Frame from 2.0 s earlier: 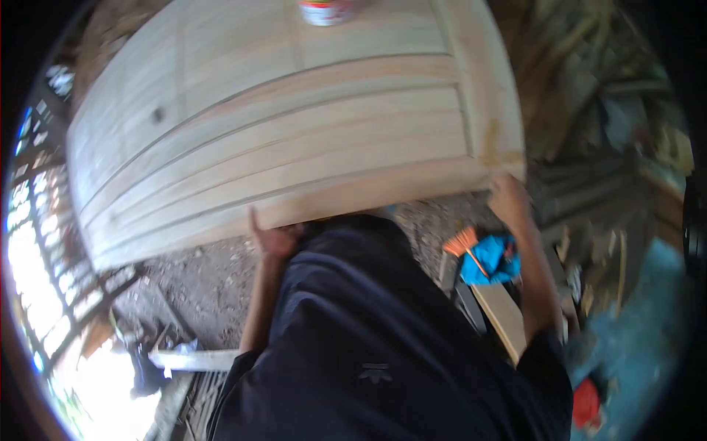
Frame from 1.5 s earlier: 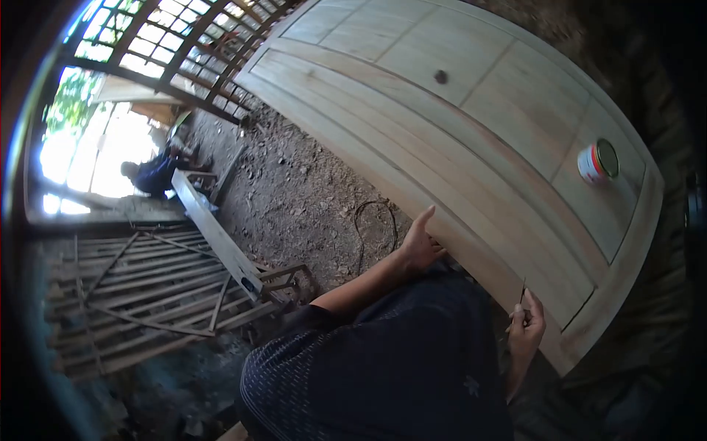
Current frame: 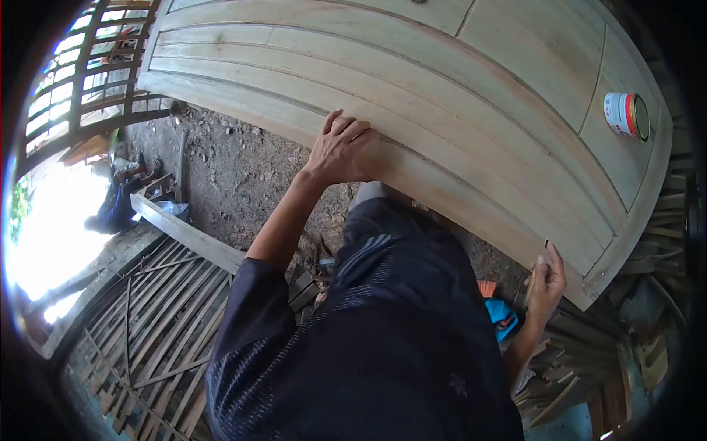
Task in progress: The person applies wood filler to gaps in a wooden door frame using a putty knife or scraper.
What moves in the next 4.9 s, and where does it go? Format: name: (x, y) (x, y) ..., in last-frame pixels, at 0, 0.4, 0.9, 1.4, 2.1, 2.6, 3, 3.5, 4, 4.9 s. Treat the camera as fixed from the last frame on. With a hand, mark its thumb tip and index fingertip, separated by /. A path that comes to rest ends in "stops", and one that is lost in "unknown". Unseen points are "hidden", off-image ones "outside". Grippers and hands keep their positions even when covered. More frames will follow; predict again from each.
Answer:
wooden-handled putty knife: (541, 260) (490, 239) (501, 241) (502, 241) (506, 253) (510, 250) (500, 247) (504, 246) (505, 250) (543, 273)
left hand: (375, 174)/(377, 133) (370, 171)/(379, 136) (369, 168)/(380, 136) (370, 169)/(383, 139) (343, 172)/(335, 128) (353, 165)/(367, 128) (354, 164)/(370, 131) (358, 166)/(373, 133) (366, 170)/(385, 137) (371, 175)/(383, 139)
right hand: (540, 256)/(548, 240) (489, 237)/(498, 221) (500, 238)/(510, 224) (502, 237)/(513, 223) (507, 253)/(516, 240) (510, 250)/(518, 237) (501, 248)/(510, 233) (502, 249)/(513, 235) (502, 253)/(511, 240) (553, 273)/(555, 262)

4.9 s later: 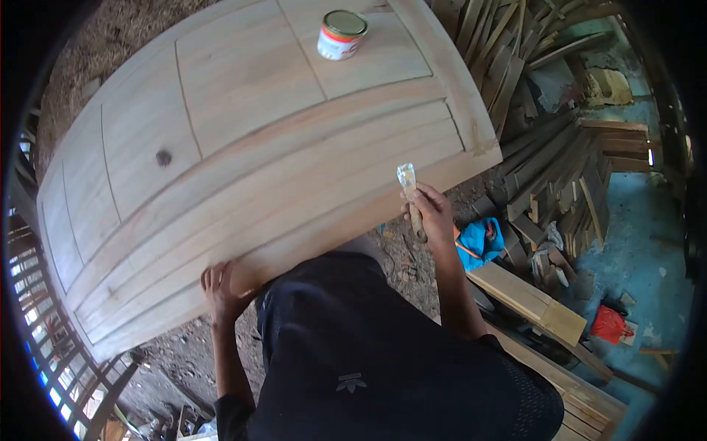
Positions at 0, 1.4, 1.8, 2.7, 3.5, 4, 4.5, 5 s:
wooden-handled putty knife: (412, 201) (483, 159) (471, 124) (363, 36) (384, 30) (385, 32) (395, 43) (470, 78)
round metal can lid: (345, 23) (358, 34) (345, 19) (338, 155) (333, 144) (352, 133) (366, 111) (359, 34)
left hand: (256, 284)/(237, 260) (375, 49)/(355, 21) (373, 21)/(344, 10) (357, 141)/(314, 137) (358, 130)/(311, 127) (382, 125)/(331, 114) (403, 108)/(349, 93) (376, 48)/(350, 16)
right hand: (417, 191)/(411, 184) (487, 158)/(478, 154) (470, 117)/(461, 114) (371, 25)/(371, 26) (392, 31)/(381, 23) (397, 36)/(390, 28) (396, 38)/(386, 43) (476, 75)/(461, 74)

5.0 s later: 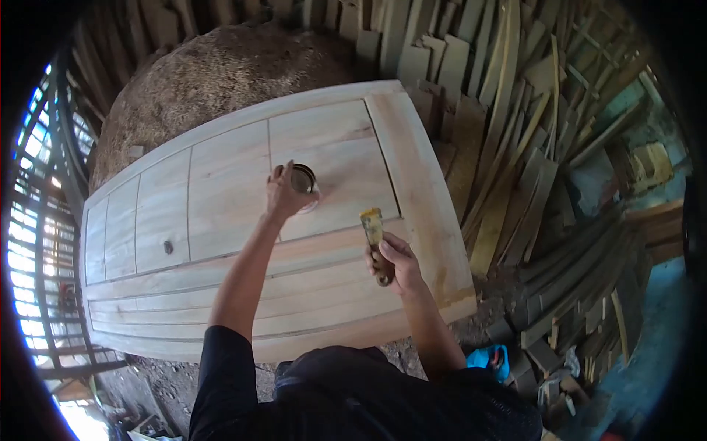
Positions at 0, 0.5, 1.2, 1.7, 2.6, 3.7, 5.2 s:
wooden-handled putty knife: (377, 245) (394, 337) (435, 309) (429, 232) (418, 249) (418, 228) (420, 252)
left hand: (313, 195)/(290, 160) (319, 188)/(303, 158) (272, 290)/(239, 277) (274, 349)/(278, 350) (285, 342)/(288, 340) stops
right hand: (383, 240)/(367, 239) (400, 339)/(383, 338) (442, 310)/(429, 303) (433, 235)/(425, 226) (423, 248)/(421, 242) (428, 234)/(420, 228) (427, 247)/(421, 245)

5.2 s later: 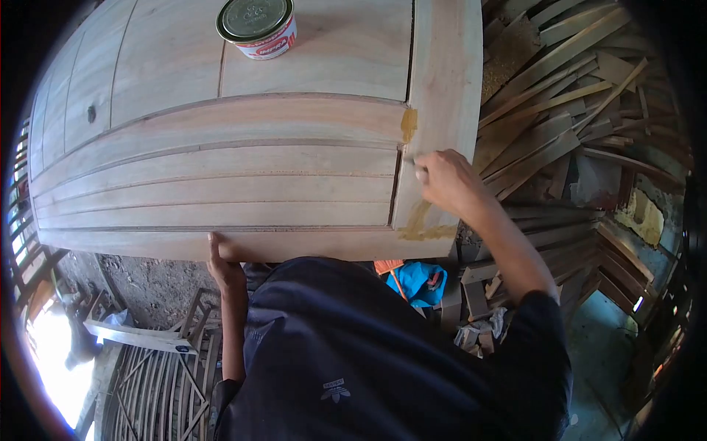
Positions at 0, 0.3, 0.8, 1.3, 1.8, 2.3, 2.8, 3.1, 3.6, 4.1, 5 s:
wooden-handled putty knife: (418, 166) (422, 140) (416, 153) (438, 138) (433, 151) (436, 123) (432, 144) (422, 128) (436, 136) (418, 133) (416, 170)
right hand: (430, 165)/(422, 156) (443, 155)/(427, 139) (423, 163)/(421, 150) (446, 143)/(433, 126) (439, 167)/(428, 151) (439, 141)/(431, 129) (444, 152)/(436, 138) (424, 140)/(421, 131) (439, 146)/(440, 145) (424, 147)/(421, 143) (421, 162)/(419, 151)

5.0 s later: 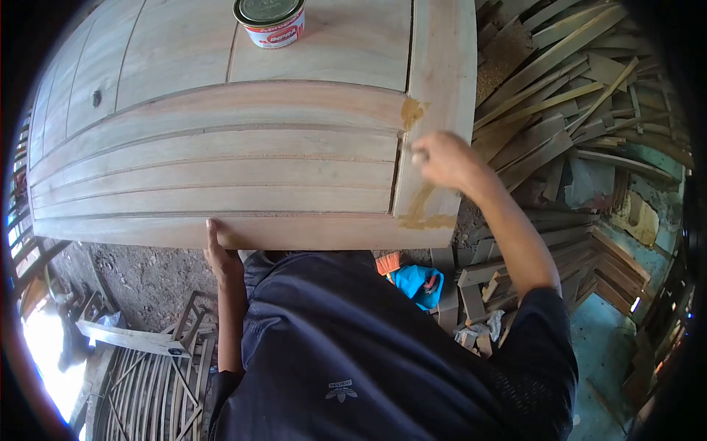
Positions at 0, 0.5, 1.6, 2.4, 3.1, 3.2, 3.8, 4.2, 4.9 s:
wooden-handled putty knife: (416, 154) (417, 120) (380, 214) (301, 257) (315, 218) (306, 207) (298, 175) stops
left hand: (207, 223)/(213, 217) (207, 223)/(212, 217) (298, 215)/(305, 190) (318, 269)/(325, 237) (319, 216)/(317, 185) (306, 202)/(303, 178) (295, 168)/(290, 157) stops
right hand: (422, 146)/(419, 137) (432, 137)/(423, 127) (386, 204)/(375, 211) (294, 292)/(312, 257) (328, 251)/(330, 212) (403, 190)/(402, 160) (433, 96)/(419, 87) (430, 96)/(416, 86) (423, 98)/(402, 83)

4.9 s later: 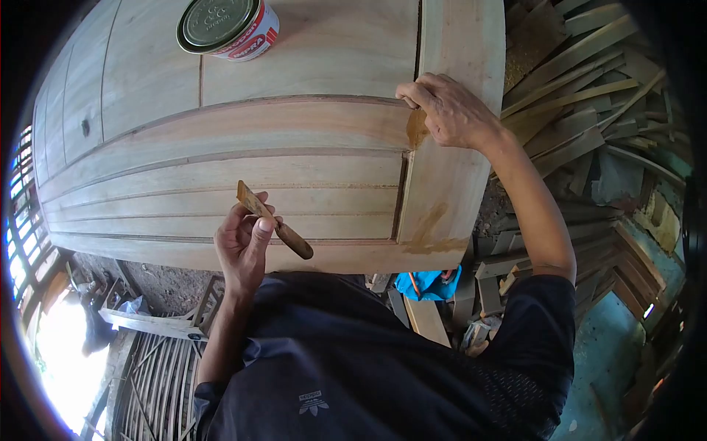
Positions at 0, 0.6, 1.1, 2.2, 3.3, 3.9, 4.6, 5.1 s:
wooden-handled putty knife: (274, 220) (273, 216) (274, 217) (274, 217) (275, 217) (275, 217) (283, 218) (313, 193)
left hand: (268, 218)/(264, 198) (266, 215)/(263, 195) (266, 215)/(264, 196) (267, 215)/(263, 195) (268, 215)/(263, 195) (268, 216)/(264, 194) (274, 219)/(272, 192) (316, 218)/(322, 184)
right hand: (434, 108)/(407, 92) (457, 112)/(428, 99) (450, 109)/(421, 100) (441, 106)/(415, 104) (447, 124)/(420, 107) (443, 108)/(425, 98) (446, 125)/(425, 105) (306, 213)/(297, 179)

